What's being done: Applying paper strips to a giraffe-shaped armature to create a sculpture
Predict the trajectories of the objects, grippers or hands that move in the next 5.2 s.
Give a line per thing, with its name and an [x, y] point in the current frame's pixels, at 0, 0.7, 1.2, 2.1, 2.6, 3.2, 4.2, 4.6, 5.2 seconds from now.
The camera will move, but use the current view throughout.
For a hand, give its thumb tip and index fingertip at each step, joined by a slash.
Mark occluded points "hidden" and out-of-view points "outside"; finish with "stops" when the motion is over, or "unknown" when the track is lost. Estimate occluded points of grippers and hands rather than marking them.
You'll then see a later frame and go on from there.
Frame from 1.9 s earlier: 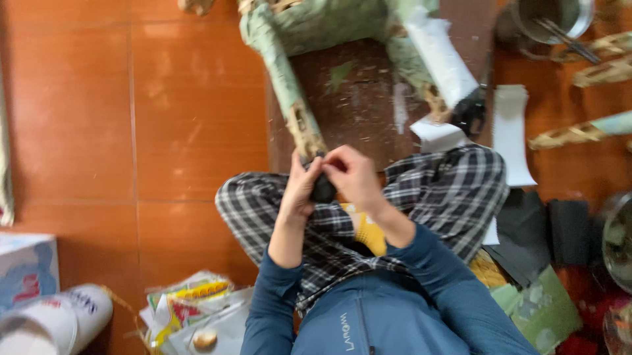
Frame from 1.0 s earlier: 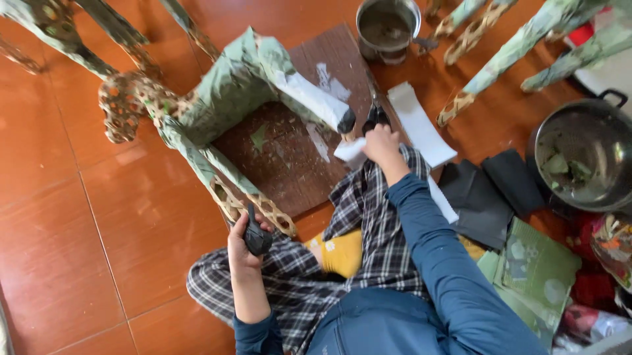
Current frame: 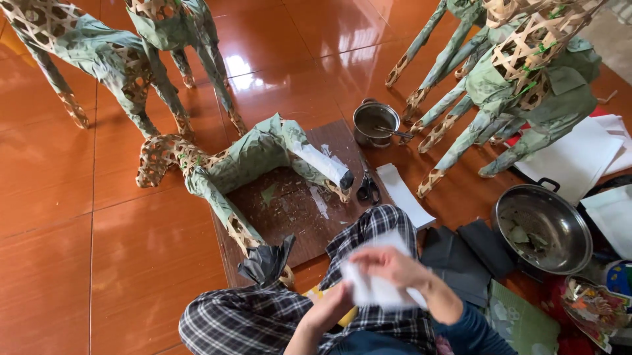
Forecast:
bamboo giraffe armature with green and white paper: [245, 158] [245, 158] [245, 158] [229, 178] [229, 177] [245, 149] [249, 153] [248, 151] [245, 143]
crumpled black paper piece: [267, 262] [267, 262] [267, 262] [254, 261] [253, 262] [263, 257] [267, 267] [265, 267] [260, 269]
white serrated paper strip: [380, 274] [410, 303] [416, 314] [340, 311] [340, 311] [340, 311] [353, 288] [346, 237] [353, 126]
left hand: [347, 285]/[365, 281] [368, 290]/[369, 288] [352, 302]/[347, 278] [278, 272]/[256, 262] [274, 260]/[268, 258] [267, 259]/[271, 259] [253, 252]/[259, 253] [251, 257]/[259, 256] [244, 269]/[259, 269]
right hand: [366, 271]/[348, 258] [437, 310]/[412, 281] [496, 311]/[494, 294] [283, 266]/[282, 254] [277, 271]/[279, 254] [275, 283]/[256, 243] [351, 287]/[355, 288] [359, 255]/[352, 255] [386, 143]/[380, 147]

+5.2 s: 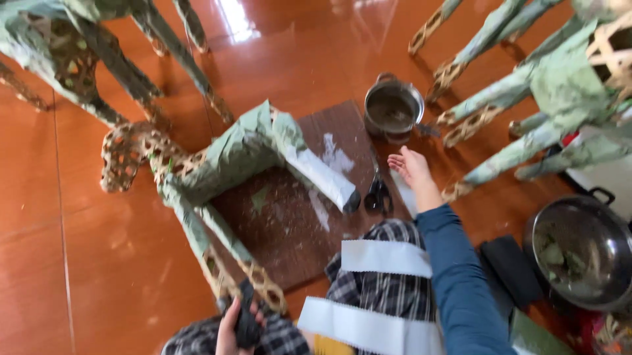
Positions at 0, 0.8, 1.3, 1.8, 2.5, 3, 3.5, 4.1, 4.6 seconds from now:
bamboo giraffe armature with green and white paper: [229, 158] [229, 160] [231, 154] [227, 153] [234, 169] [233, 165] [233, 156] [237, 161] [248, 160]
crumpled black paper piece: [247, 319] [245, 322] [248, 317] [248, 315] [254, 327] [252, 321] [249, 311] [251, 319] [260, 336]
white serrated paper strip: [385, 257] [385, 257] [385, 257] [385, 257] [388, 209] [372, 157] [362, 173] [339, 202] [317, 250]
small steel glue pot: [393, 108] [394, 109] [363, 107] [361, 124] [363, 139] stops
dark glue applicator stick: [418, 128] [417, 126] [387, 115] [389, 129] [394, 144] stops
left hand: [234, 299]/[252, 297] [234, 316]/[246, 303] [236, 309]/[252, 307] [236, 305]/[246, 306] [246, 299]/[257, 296] [249, 296]/[261, 294] [249, 295]/[261, 296] [250, 286]/[258, 279] [246, 286]/[252, 278]
right hand: [404, 147]/[397, 150] [401, 140]/[399, 137] [380, 135]/[375, 133] [393, 142]/[384, 153] [397, 209]/[402, 213] [372, 140]/[376, 144] [344, 140]/[342, 141] [351, 211]/[345, 179] [256, 319]/[239, 317]

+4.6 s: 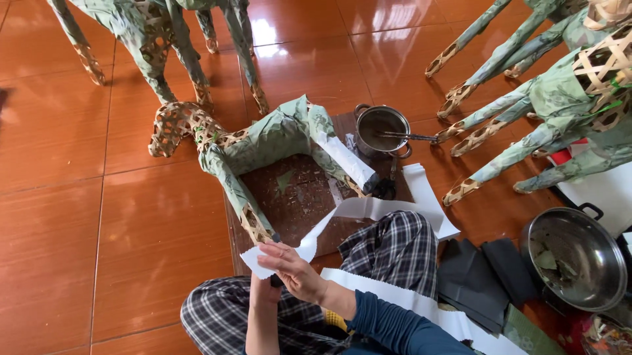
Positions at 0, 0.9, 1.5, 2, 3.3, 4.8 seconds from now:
crumpled black paper piece: [275, 279] [263, 284] [263, 284] [263, 284] hidden hidden
white serrated paper strip: [331, 217] [325, 215] [264, 236] [255, 247] [308, 216] [205, 258]
left hand: [258, 248]/[264, 243] [228, 286]/[256, 266] [264, 274]/[263, 276] [265, 283]/[269, 285] [273, 259]/[265, 250] [188, 268]/[151, 264]
right hand: [270, 269]/[257, 262] [271, 274]/[255, 263] [310, 253]/[298, 273] [292, 256]/[303, 272] [280, 263]/[271, 266] [257, 273]/[268, 227]

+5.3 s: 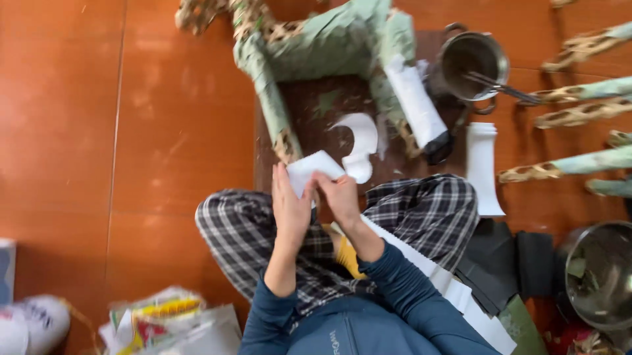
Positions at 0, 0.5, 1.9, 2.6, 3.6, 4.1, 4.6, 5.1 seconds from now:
bamboo giraffe armature with green and white paper: [318, 47] [310, 60] [312, 57] [319, 56] [319, 59] [319, 53] [322, 54] [327, 59]
crumpled black paper piece: hidden hidden [304, 225] [304, 221] hidden hidden [309, 232] [318, 244]
white serrated paper strip: [321, 170] [333, 173] [235, 143] [313, 162] [245, 134] [316, 131] [299, 197] [289, 173]
left hand: [314, 182]/[282, 165] [322, 183]/[290, 169] [243, 138]/[204, 127] [311, 166]/[282, 158] [255, 138]/[226, 115] [300, 153]/[270, 145] [308, 164]/[273, 142] [266, 145]/[213, 128]
right hand: [313, 173]/[314, 186] [321, 176]/[332, 188] [268, 167]/[289, 145] [305, 162]/[316, 175] [276, 169]/[292, 135] [301, 150]/[309, 162] [261, 142]/[274, 124] [282, 131]/[280, 127]

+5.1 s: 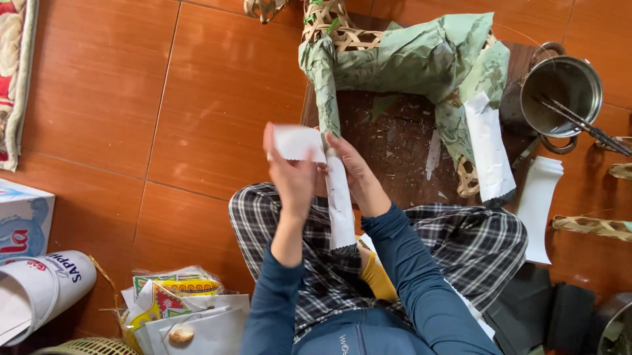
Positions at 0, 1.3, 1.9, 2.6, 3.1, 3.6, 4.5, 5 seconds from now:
bamboo giraffe armature with green and white paper: [395, 61] [422, 47] [437, 40] [423, 51] [405, 64] [403, 66] [416, 50] [420, 52]
crumpled black paper piece: [345, 251] [340, 237] [340, 231] [348, 240] [358, 245] [362, 248] [357, 241] [360, 241]
white serrated paper strip: [331, 177] [335, 181] [337, 171] [342, 171] [352, 174] [354, 181] [349, 171] [356, 179]
dark glue applicator stick: [585, 124] [585, 124] [588, 103] [496, 154] [389, 158] [371, 158] [583, 106] [562, 144]
left hand: [314, 147]/[265, 121] [342, 124]/[339, 101] [344, 115]/[339, 112] [340, 124]/[339, 116] [344, 131]/[337, 109] [342, 145]/[334, 109] [342, 138]/[335, 109] [317, 114]/[339, 94]
right hand: [330, 130]/[327, 124] [502, 100]/[494, 99] [600, 126]/[609, 121] [517, 165]/[509, 163] [407, 178]/[403, 165] [391, 176]/[382, 170] [586, 160]/[591, 157] [418, 164]/[416, 159]

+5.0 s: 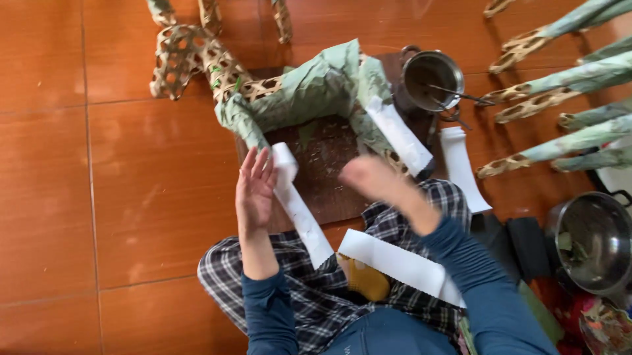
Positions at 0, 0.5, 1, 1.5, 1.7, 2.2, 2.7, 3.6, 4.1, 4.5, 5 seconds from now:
bamboo giraffe armature with green and white paper: [301, 94] [290, 97] [292, 101] [293, 102] [288, 102] [283, 105] [281, 121] [191, 113] [215, 105] [153, 70] [150, 86]
crumpled black paper piece: [327, 264] [324, 268] [322, 274] [322, 274] [321, 271] [318, 273] [318, 264] hidden hidden [281, 222] [287, 227]
white serrated paper strip: [300, 212] [295, 216] [297, 222] [301, 232] [296, 223] [288, 221] [279, 208] [311, 274] [307, 170] [269, 158] [268, 163]
left hand: [240, 172]/[253, 148] [231, 177]/[250, 152] [290, 178]/[259, 172] [286, 187]/[257, 176] [284, 195]/[249, 186] [257, 186]/[261, 179] [265, 203]/[242, 192] [330, 242]/[290, 188] [305, 175]/[282, 143] [247, 127]/[229, 102] [247, 135]/[223, 117]
right hand: [344, 177]/[341, 174] [283, 179]/[289, 180] [291, 175]/[291, 181] [264, 183]/[273, 178] [262, 173]/[266, 173] [282, 185]/[272, 185] [293, 233]/[278, 212] [307, 282]/[307, 247] [300, 252]/[298, 219] [271, 211]/[264, 186] [271, 217]/[271, 186]

